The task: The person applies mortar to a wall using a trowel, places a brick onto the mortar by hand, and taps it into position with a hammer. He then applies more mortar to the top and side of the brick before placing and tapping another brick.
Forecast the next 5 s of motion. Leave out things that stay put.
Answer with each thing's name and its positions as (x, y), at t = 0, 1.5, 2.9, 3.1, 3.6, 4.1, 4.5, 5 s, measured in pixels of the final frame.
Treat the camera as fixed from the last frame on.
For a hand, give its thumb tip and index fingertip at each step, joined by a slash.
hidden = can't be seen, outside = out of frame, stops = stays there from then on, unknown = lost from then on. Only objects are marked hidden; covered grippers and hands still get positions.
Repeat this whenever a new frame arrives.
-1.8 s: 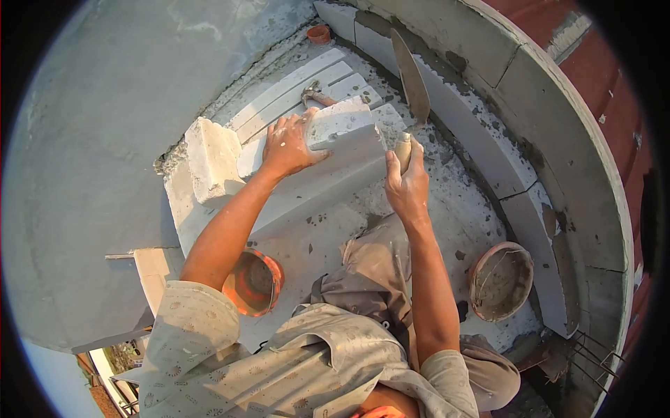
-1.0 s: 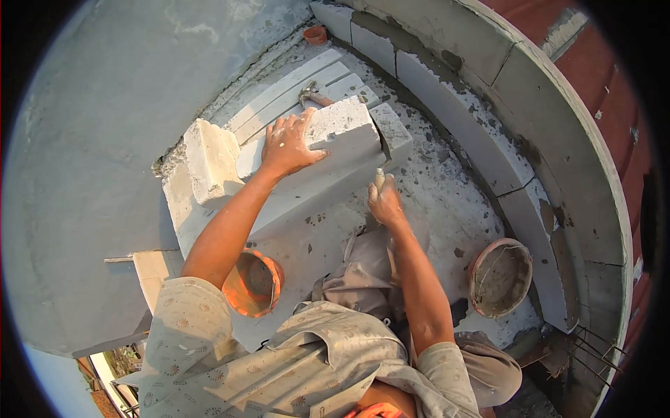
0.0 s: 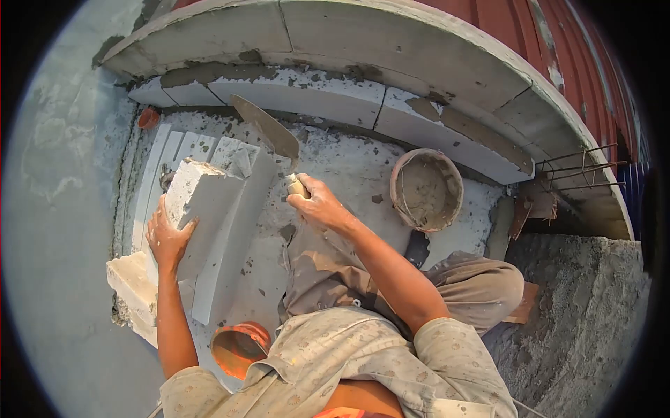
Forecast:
wooden-handled trowel: (274, 141) (437, 171) (437, 197) (443, 213) stops
short white concrete block: (199, 209) (198, 200) (191, 190) (231, 176) (470, 126) (523, 136) (517, 138) (523, 140)
left hand: (193, 222)/(161, 196) (184, 230)/(146, 204) (186, 216)/(150, 192) (229, 196)/(196, 154) (508, 138)/(519, 94) (554, 151)/(564, 130) (548, 151)/(562, 135) (551, 146)/(561, 128)
right hand: (287, 195)/(292, 185) (446, 204)/(443, 211) (447, 218)/(456, 203) (435, 224)/(443, 204) (496, 260)/(501, 246) (502, 270)/(506, 255) (498, 276)/(505, 256) (494, 279)/(504, 257)

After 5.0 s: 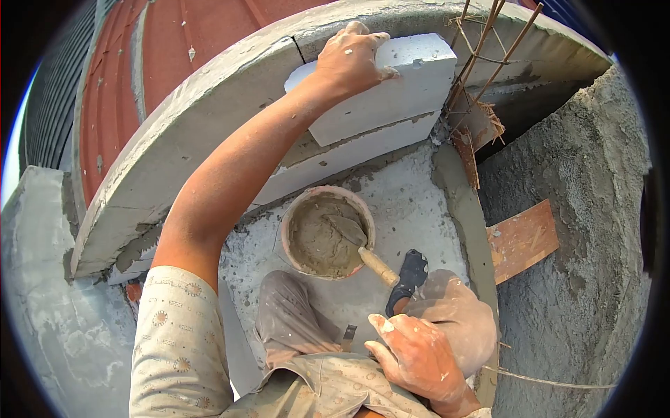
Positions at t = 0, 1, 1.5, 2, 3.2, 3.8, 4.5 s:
claw hammer: hidden (164, 335) (161, 328) (428, 242) (491, 119) (460, 35) (463, 36)
left hand: (396, 74)/(388, 36) (181, 333)/(178, 340) (167, 323)/(171, 322) (323, 229)/(318, 192) (327, 102)/(295, 88) stops
right hand: (373, 350)/(377, 318) (361, 272)/(365, 255) (355, 309)/(362, 289) (429, 220)/(422, 208) (481, 154)/(492, 119) (459, 63)/(459, 32) (467, 54)/(464, 22)

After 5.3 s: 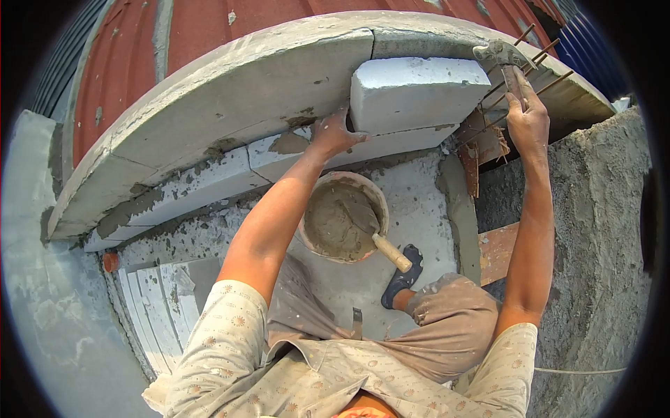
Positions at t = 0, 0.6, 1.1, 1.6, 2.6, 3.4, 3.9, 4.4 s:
wooden-handled trowel: (372, 230) (372, 230) (372, 230) (372, 230) (354, 238) (370, 231) stops
claw hammer: (510, 76) (498, 80) (443, 198) (419, 224) (418, 230) stops
left hand: (369, 143)/(349, 104) (366, 144)/(345, 111) (218, 223)/(200, 211) (193, 299)/(175, 306) (191, 300)/(172, 304) (363, 149)/(345, 105) (393, 106)/(395, 58) (394, 109)/(395, 60)
right hand: (511, 93)/(515, 70) (498, 92)/(499, 68) (435, 213)/(439, 218) (398, 225)/(408, 216) (377, 252)/(386, 254) (473, 102)/(476, 72) (483, 92)/(478, 71) (461, 122)/(468, 97)

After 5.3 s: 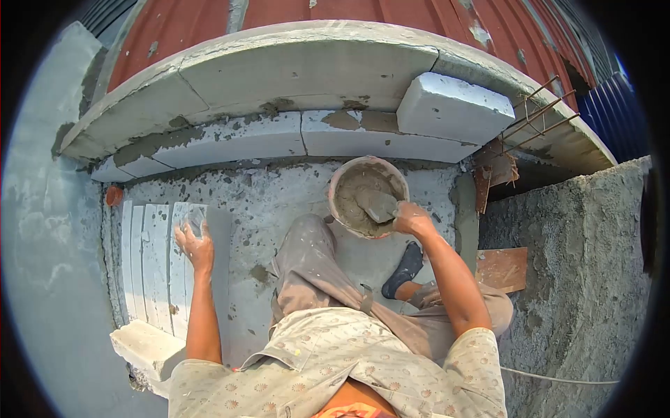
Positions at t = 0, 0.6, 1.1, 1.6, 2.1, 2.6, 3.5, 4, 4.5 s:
wooden-handled trowel: (381, 208) (386, 170) (416, 134) (398, 152) (389, 193) (381, 210) (345, 211) (356, 209) (367, 206)
left hand: (205, 223)/(186, 215) (190, 262)/(174, 269) unknown
right hand: (398, 220)/(402, 210) (401, 196)/(403, 196) (434, 155)/(432, 159) (419, 165)/(419, 173) (408, 195)/(412, 194) (408, 225)/(413, 219) (252, 138)/(257, 115) (278, 165)/(282, 155) (399, 222)/(410, 228)

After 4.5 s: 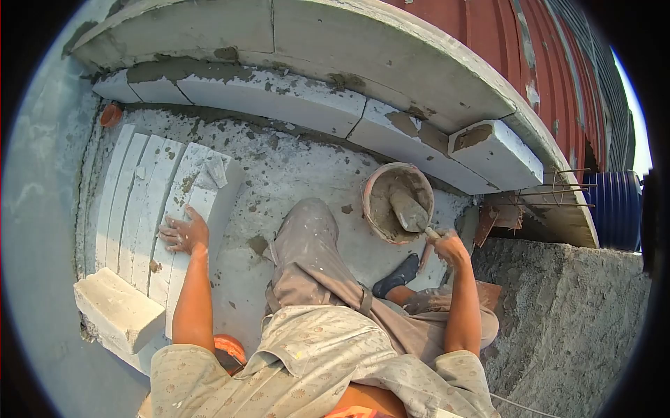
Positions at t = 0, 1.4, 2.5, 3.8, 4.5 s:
wooden-handled trowel: (415, 216) (433, 155) (333, 130) (413, 215) (301, 94)
right hand: (428, 237)/(433, 244) (436, 194)/(441, 178) (335, 170)/(343, 155) (423, 238)/(422, 246) (335, 125)/(331, 107)

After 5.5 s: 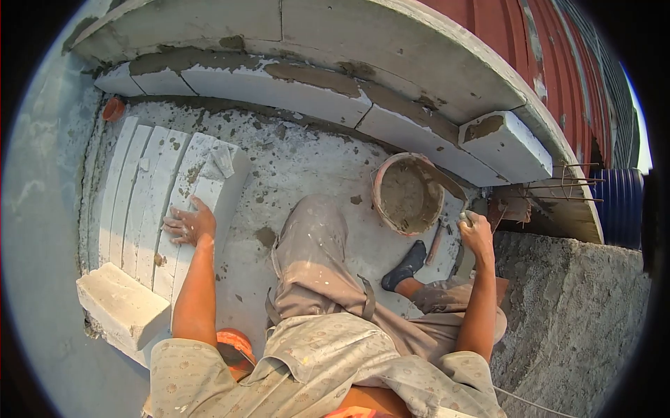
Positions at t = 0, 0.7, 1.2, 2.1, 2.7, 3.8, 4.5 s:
wooden-handled trowel: (452, 188) (452, 135) (379, 125) (402, 119) (287, 68) (413, 203) (405, 210)
left hand: (193, 199)/(169, 210) (193, 198)/(169, 210) (193, 199)/(169, 210) (194, 199)/(170, 210) (194, 201)/(169, 211) (274, 182)/(256, 165) (185, 319)/(184, 326)
right hand: (460, 220)/(464, 215) (458, 170)/(463, 166) (388, 157)/(394, 148) (420, 157)/(413, 162) (310, 97)/(314, 92) (411, 219)/(413, 208) (399, 205)/(404, 195)

